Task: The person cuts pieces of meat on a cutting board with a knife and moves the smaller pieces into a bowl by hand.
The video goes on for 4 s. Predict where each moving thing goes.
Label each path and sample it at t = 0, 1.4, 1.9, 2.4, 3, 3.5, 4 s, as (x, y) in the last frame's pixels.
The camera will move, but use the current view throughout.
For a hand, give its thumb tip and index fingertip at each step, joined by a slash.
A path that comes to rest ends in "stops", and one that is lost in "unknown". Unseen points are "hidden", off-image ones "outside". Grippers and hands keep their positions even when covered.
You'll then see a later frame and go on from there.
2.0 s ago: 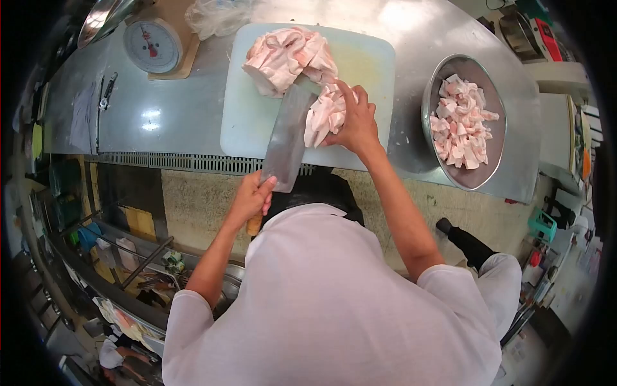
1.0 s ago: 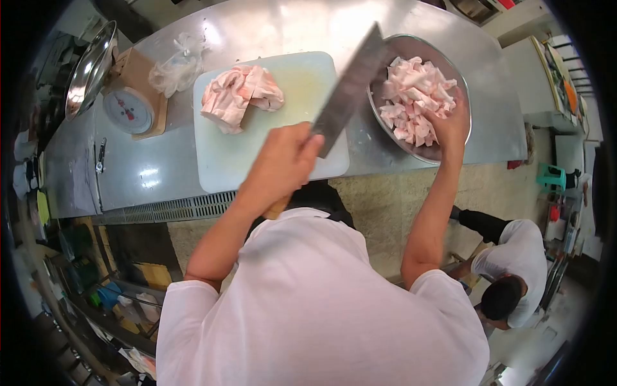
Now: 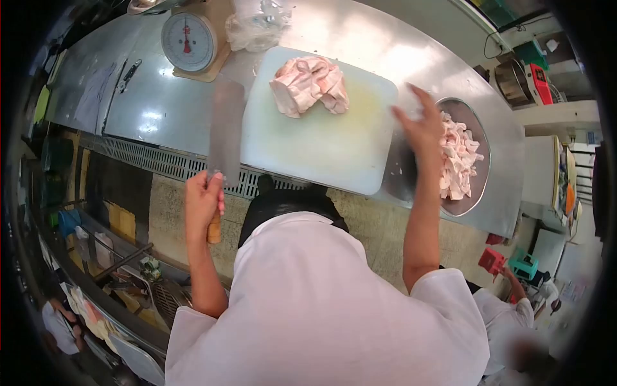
cleaver with wooden handle: (224, 143) (355, 85) (349, 123) (349, 124) (350, 106) (366, 127) (362, 140)
small triangular piece of meat: hidden (352, 138) (348, 133) (340, 142) (356, 140) (348, 135) (348, 133)
left hand: (221, 171)/(221, 183) (335, 100)/(336, 90) (316, 151)/(317, 145) (319, 147)/(317, 140) (328, 127)/(325, 118) (336, 153)/(339, 142) (327, 161)/(330, 151)
right hand: (393, 109)/(411, 85) (366, 143)/(370, 140) (366, 132)/(368, 126) (358, 139)/(362, 134) (365, 149)/(368, 148) (346, 160)/(348, 155) (349, 163)/(351, 158)

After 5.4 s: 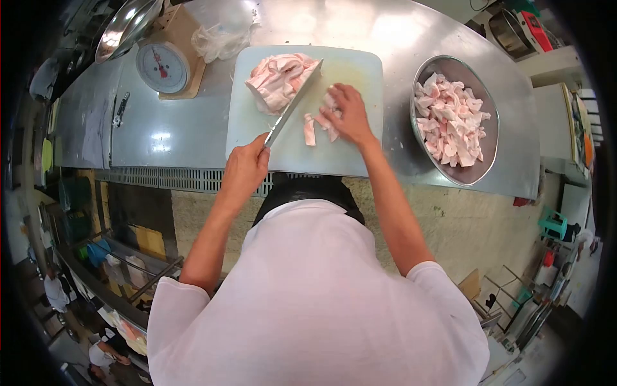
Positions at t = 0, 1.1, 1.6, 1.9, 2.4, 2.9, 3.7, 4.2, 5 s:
cleaver with wooden handle: (287, 111) (315, 137) (371, 120) (224, 131) (249, 132) (259, 111) (266, 101) (273, 101) (283, 82)
large chunk of fatty meat: (280, 80) (280, 80) (280, 80) (280, 80) (293, 99) (285, 100) (283, 94) (286, 93) (297, 94)
small triangular piece of meat: (324, 121) (343, 114) (463, 102) hidden hidden hidden hidden hidden hidden
left hand: (266, 150)/(270, 134) (306, 158)/(304, 164) (337, 154)/(327, 158) (226, 170)/(228, 165) (241, 165)/(237, 161) (239, 168)/(235, 154) (246, 155)/(243, 134) (258, 147)/(254, 130) (257, 139)/(257, 120)
right hand: (325, 107)/(332, 86) (321, 121)/(346, 101) (467, 84)/(474, 81) (315, 87)/(301, 43) (310, 125)/(315, 84) (290, 84)/(285, 78) (290, 83)/(288, 78) stops

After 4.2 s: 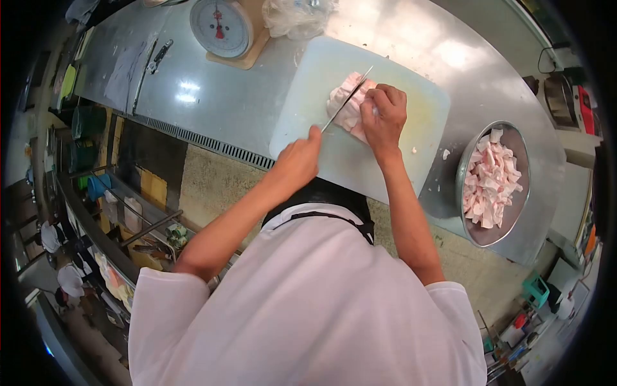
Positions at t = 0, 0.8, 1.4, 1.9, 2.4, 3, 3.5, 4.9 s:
cleaver with wooden handle: (339, 109) (363, 100) (368, 93) (376, 86) (359, 85) (364, 107) (389, 80) (371, 99)
large chunk of fatty meat: (357, 107) (367, 112) (370, 108) (377, 108) (378, 112) stops
left hand: (309, 151)/(310, 132) (318, 151)/(325, 134) (328, 138)/(331, 121) (341, 119)/(343, 104) (343, 103)/(340, 93) (324, 148)/(318, 139) (356, 118)/(360, 99) (344, 134)/(345, 118)
right hand: (370, 98)/(369, 91) (371, 102)/(371, 94) (378, 97)/(378, 91) (384, 93)/(384, 88) (388, 95)/(386, 91) stops

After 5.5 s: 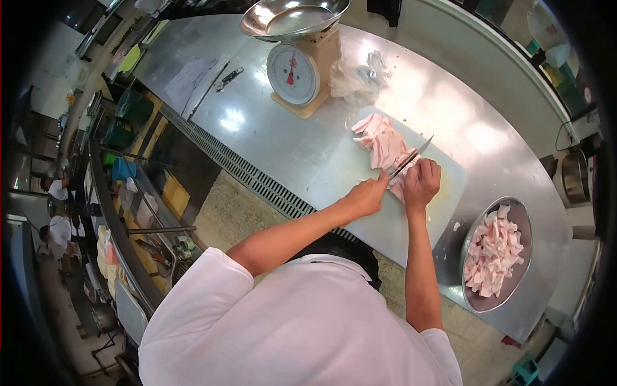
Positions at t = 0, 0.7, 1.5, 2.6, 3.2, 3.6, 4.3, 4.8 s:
cleaver with wooden handle: (402, 167) (402, 166) (401, 167) (350, 195) (328, 188) (325, 192) (347, 187) (394, 222)
large chunk of fatty meat: (406, 180) (405, 180) (405, 180) (410, 180) (435, 175) stops
stack of meat slices: hidden hidden hidden (394, 162) (394, 162) (385, 166) (408, 222) (405, 226)
left hand: (374, 192)/(378, 180) (373, 195)/(379, 173) (373, 193)/(378, 179) (324, 218)/(320, 211) (309, 210)/(308, 202) (311, 221)/(311, 208) (318, 211)/(316, 204) (359, 230)/(357, 221)
right hand: (417, 166)/(417, 163) (417, 166)/(418, 163) (417, 166)/(417, 162) (412, 182)/(417, 170) (457, 161)/(456, 150) (388, 172)/(405, 147) (411, 228)/(419, 220) (411, 241)/(416, 238)

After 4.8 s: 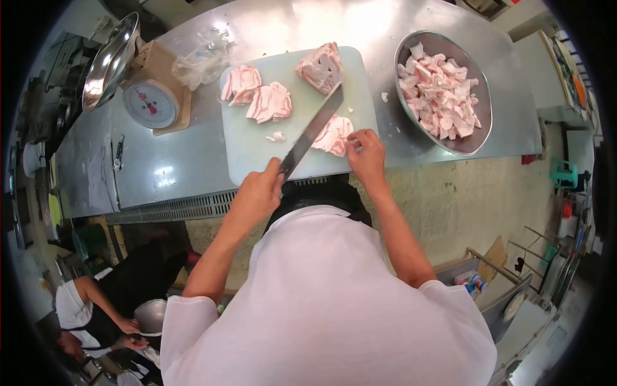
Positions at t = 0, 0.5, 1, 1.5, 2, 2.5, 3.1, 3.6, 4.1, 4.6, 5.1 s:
cleaver with wooden handle: (307, 139) (341, 107) (311, 120) (346, 100) (346, 98) (350, 104) (356, 115) (280, 107) (260, 105) (297, 136) (304, 123)
stack of meat slices: (332, 135) (340, 130) (332, 139) (339, 133) (341, 133) (342, 134) (341, 129) (326, 119) (311, 131) (314, 134) (313, 144)
left hand: (282, 172)/(274, 167) (316, 140)/(315, 130) (287, 156)/(285, 147) (322, 126)/(322, 116) (324, 120)/(321, 115) (327, 129)/(324, 123) (332, 143)/(328, 135) (266, 146)/(259, 143) (253, 142)/(248, 146) (270, 173)/(267, 168) (279, 145)/(277, 135)
right hand: (348, 142)/(350, 136) (355, 131)/(353, 129) (346, 141)/(342, 129) (352, 134)/(349, 131) (355, 134)/(352, 132) (355, 135)/(352, 132) (356, 133)/(354, 133) (330, 141)/(330, 114) (309, 133)/(317, 116) (329, 119)/(326, 116) (324, 134)/(321, 131)

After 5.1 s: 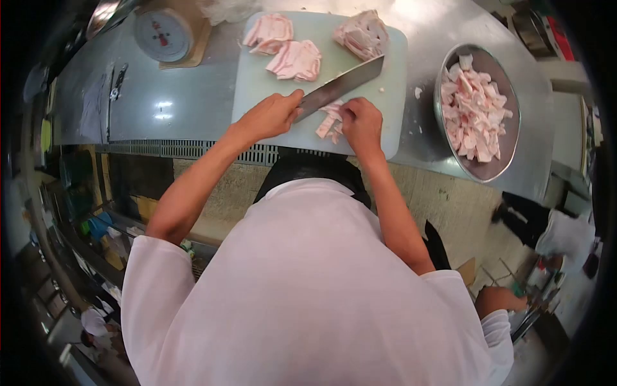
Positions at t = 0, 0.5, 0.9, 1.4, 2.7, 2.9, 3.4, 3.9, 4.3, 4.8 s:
cleaver with wooden handle: (330, 93) (327, 120) (269, 129) (280, 128) (307, 141) (352, 137) (258, 89) (249, 123) (284, 95) (297, 57)
stack of meat slices: (334, 119) (320, 115) (320, 115) (312, 113) (342, 81) (435, 82) hidden hidden hidden hidden
stack of meat slices: (295, 61) (295, 61) (295, 61) (295, 61) (295, 61) (295, 61) (295, 61) (302, 94) stops
left hand: (295, 109)/(297, 97) (283, 120)/(281, 119) (215, 150)/(215, 145) (253, 172)/(253, 163) (295, 168)/(290, 180) (329, 166)/(319, 171) (248, 132)/(246, 146) (239, 161)/(238, 151) (264, 141)/(258, 134) (277, 88)/(270, 82)
right hand: (346, 110)/(344, 107) (302, 136)/(296, 112) (370, 91)/(360, 75) (324, 128)/(337, 93) (314, 99)/(344, 70) (383, 84)/(426, 64) (410, 83)/(408, 58) (317, 113)/(294, 73) (323, 77)/(319, 74) (331, 79)/(328, 77)

